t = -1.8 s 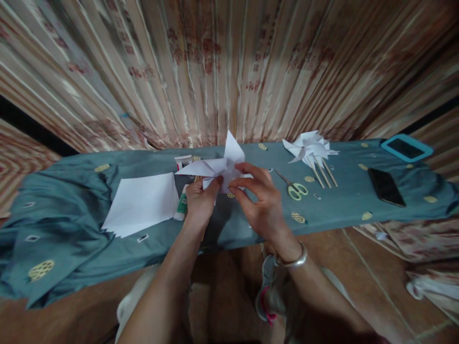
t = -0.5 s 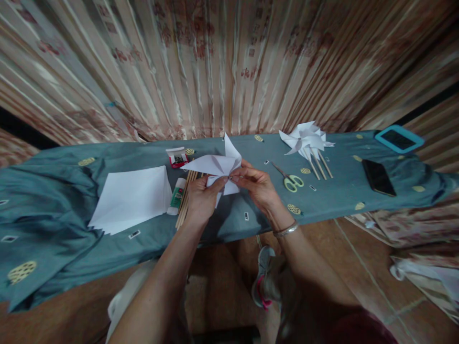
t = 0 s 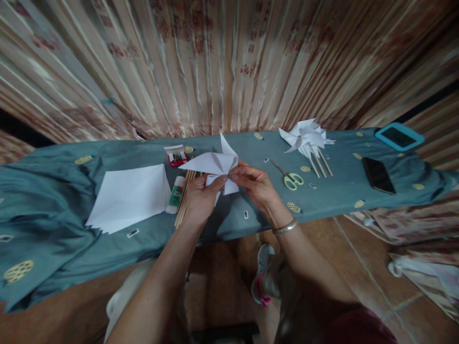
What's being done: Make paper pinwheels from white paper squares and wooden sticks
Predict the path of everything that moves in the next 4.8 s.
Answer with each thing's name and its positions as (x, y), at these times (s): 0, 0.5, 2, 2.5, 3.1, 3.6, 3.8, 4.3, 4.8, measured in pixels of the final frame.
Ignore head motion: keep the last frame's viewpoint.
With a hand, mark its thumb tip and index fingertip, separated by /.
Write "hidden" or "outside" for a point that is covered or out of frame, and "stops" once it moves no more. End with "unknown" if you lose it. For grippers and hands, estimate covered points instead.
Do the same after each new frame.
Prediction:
right hand: (231, 178)/(231, 175) (231, 179)/(232, 177) (224, 180)/(223, 181) (226, 178)/(237, 153) (225, 180)/(234, 158) (225, 180)/(233, 158) (225, 181)/(232, 159) (224, 181)/(231, 161) (224, 181)/(230, 163)

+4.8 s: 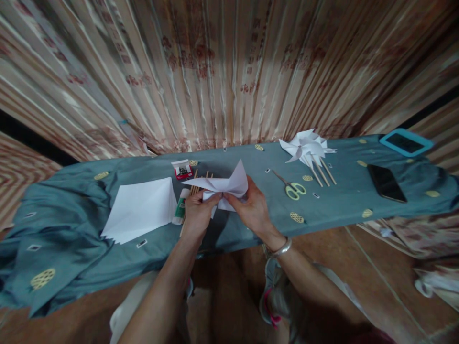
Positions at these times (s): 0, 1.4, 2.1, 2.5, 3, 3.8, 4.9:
white paper pinwheel head: (224, 187) (225, 191) (226, 190) (227, 191) (228, 192) (226, 194) (254, 174)
left hand: (223, 193)/(220, 191) (223, 198)/(222, 194) (225, 198)/(223, 196) (226, 199)/(224, 198) (227, 198)/(225, 197) (226, 199)/(223, 201) (211, 193)/(213, 189)
right hand: (226, 193)/(231, 176) (224, 196)/(230, 186) (225, 196)/(230, 187) (225, 197)/(230, 187) (227, 198)/(232, 188) (225, 200)/(230, 189) (257, 175)/(260, 175)

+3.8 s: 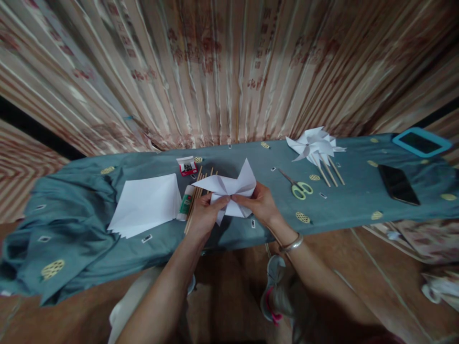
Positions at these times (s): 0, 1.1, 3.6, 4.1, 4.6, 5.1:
white paper pinwheel head: (231, 192) (261, 172) (276, 178) (261, 173) (249, 185) (243, 174)
thin wooden stick: hidden (210, 207) (247, 170) (249, 166) (244, 162) (235, 160)
left hand: (231, 197)/(228, 199) (216, 190)/(217, 186) (254, 149)/(251, 157) (256, 156)/(251, 172) (258, 155)/(252, 166) (244, 141)/(243, 146)
right hand: (231, 197)/(236, 187) (263, 173)/(267, 174) (294, 189)/(284, 155) (266, 171)/(278, 145) (265, 188)/(255, 165) (252, 170)/(251, 158)

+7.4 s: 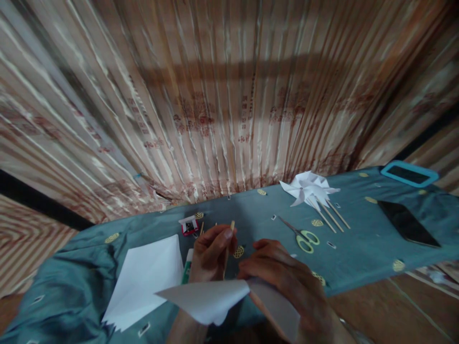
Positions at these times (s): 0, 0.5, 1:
white paper pinwheel head: (234, 297) (235, 299) (249, 283)
right hand: (249, 287)/(239, 272) (254, 289)/(242, 273) (262, 276)/(255, 259)

